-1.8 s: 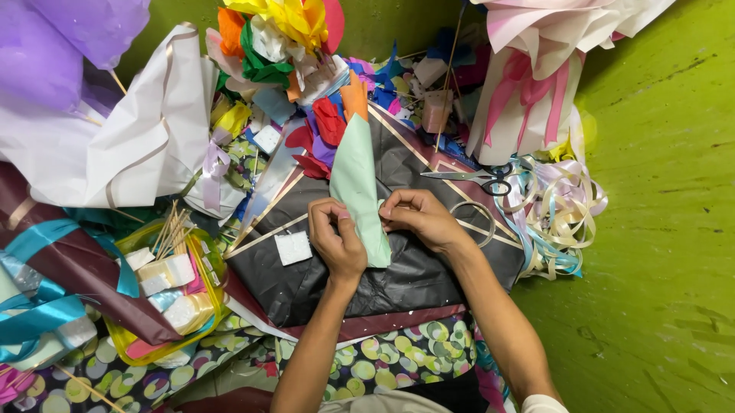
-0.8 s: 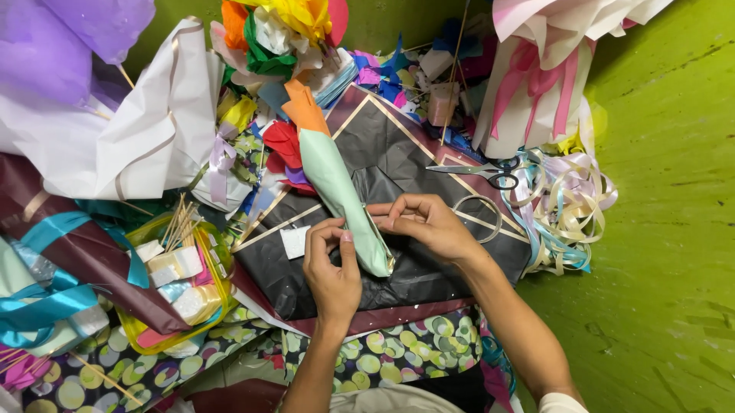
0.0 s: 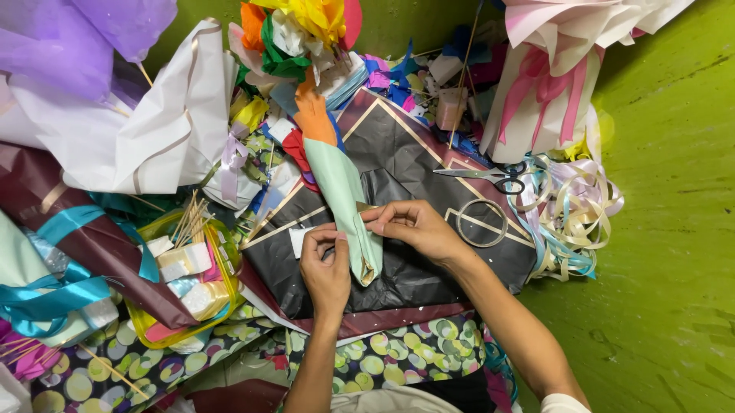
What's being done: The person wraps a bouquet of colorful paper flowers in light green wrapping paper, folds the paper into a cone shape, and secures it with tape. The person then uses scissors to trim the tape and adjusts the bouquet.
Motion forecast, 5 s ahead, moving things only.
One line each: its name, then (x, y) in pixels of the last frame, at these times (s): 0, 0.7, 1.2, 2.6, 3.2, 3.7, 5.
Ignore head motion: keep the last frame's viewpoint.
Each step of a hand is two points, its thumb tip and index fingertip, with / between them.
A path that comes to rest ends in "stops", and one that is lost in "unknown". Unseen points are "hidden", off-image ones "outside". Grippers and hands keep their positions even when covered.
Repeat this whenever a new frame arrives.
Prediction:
paper flower bouquet in light green wrap: (330, 174) (327, 176) (315, 123) (315, 125) (316, 114) (409, 120) (365, 148)
thin roll of clear tape: (481, 223) (481, 223) (481, 223) (481, 223) (481, 223) (481, 223) (448, 184)
left hand: (341, 235)/(336, 237) (364, 226)/(336, 206) (394, 222)/(325, 156) (378, 224)/(324, 162) (370, 213)/(331, 167) (373, 199)/(366, 171) (427, 196)/(432, 167)
right hand: (373, 230)/(372, 229) (368, 237)/(368, 233) (364, 199)/(365, 195) (386, 192)/(396, 181) (385, 186)/(402, 155) (381, 223)/(386, 198) (435, 208)/(440, 204)

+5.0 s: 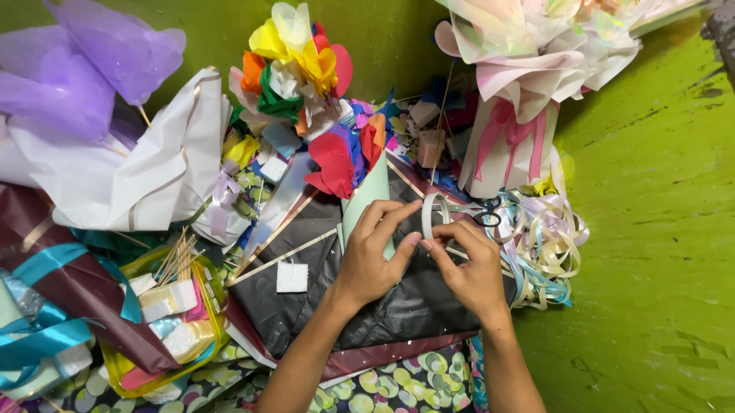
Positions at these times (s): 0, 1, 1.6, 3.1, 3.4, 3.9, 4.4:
paper flower bouquet in light green wrap: (359, 184) (359, 184) (359, 184) (359, 184) (359, 184) (359, 184) (351, 201)
thin roll of clear tape: (434, 218) (414, 203) (410, 244) (398, 239) (403, 228) (439, 216) (439, 216)
black-handled scissors: (471, 210) (471, 210) (471, 210) (459, 235) (460, 227) (476, 229) (483, 223)
left hand: (417, 230)/(420, 203) (406, 180)/(407, 180) (405, 229)/(407, 231) (403, 218)/(402, 217) (397, 216)/(397, 215) (356, 215)/(357, 213) (352, 242)/(338, 221)
right hand: (423, 241)/(428, 237) (422, 197)/(424, 217) (401, 237)/(408, 252) (480, 258)/(492, 230) (487, 241)/(492, 227) (452, 232)/(459, 221) (360, 259)/(377, 238)

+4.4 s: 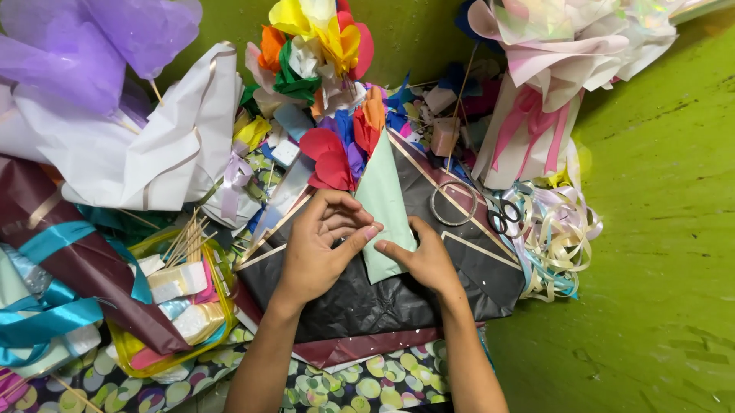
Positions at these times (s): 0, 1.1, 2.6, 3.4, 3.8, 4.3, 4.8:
paper flower bouquet in light green wrap: (372, 186) (421, 158) (511, 176) (515, 178) (464, 162) (415, 159) (396, 186)
white foam square: (304, 263) (304, 263) (304, 263) (304, 263) (304, 263) (304, 263) (320, 265)
left hand: (372, 228)/(358, 206) (370, 228)/(336, 215) (375, 234)/(358, 236) (401, 226)/(367, 192) (378, 223)/(388, 218) (408, 240)/(369, 194) (333, 279)/(324, 249)
right hand: (374, 245)/(390, 225) (403, 234)/(402, 199) (422, 248)/(425, 199) (403, 234)/(405, 189) (396, 239)/(399, 195) (391, 240)/(392, 211) (403, 244)/(418, 219)

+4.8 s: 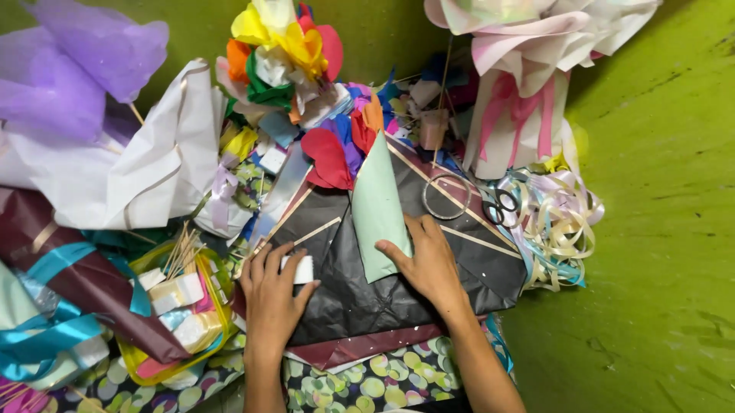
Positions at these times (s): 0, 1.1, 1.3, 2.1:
white foam square: (299, 270) (289, 229) stops
cream ribbon: hidden (563, 217) (563, 217) (548, 122)
left hand: (316, 281)/(304, 253) (330, 251)/(315, 221) (357, 248)/(351, 233) (401, 251)/(380, 222)
right hand: (380, 242)/(397, 214) (483, 209)/(501, 192) (495, 223)/(504, 191) (571, 151)/(570, 141)

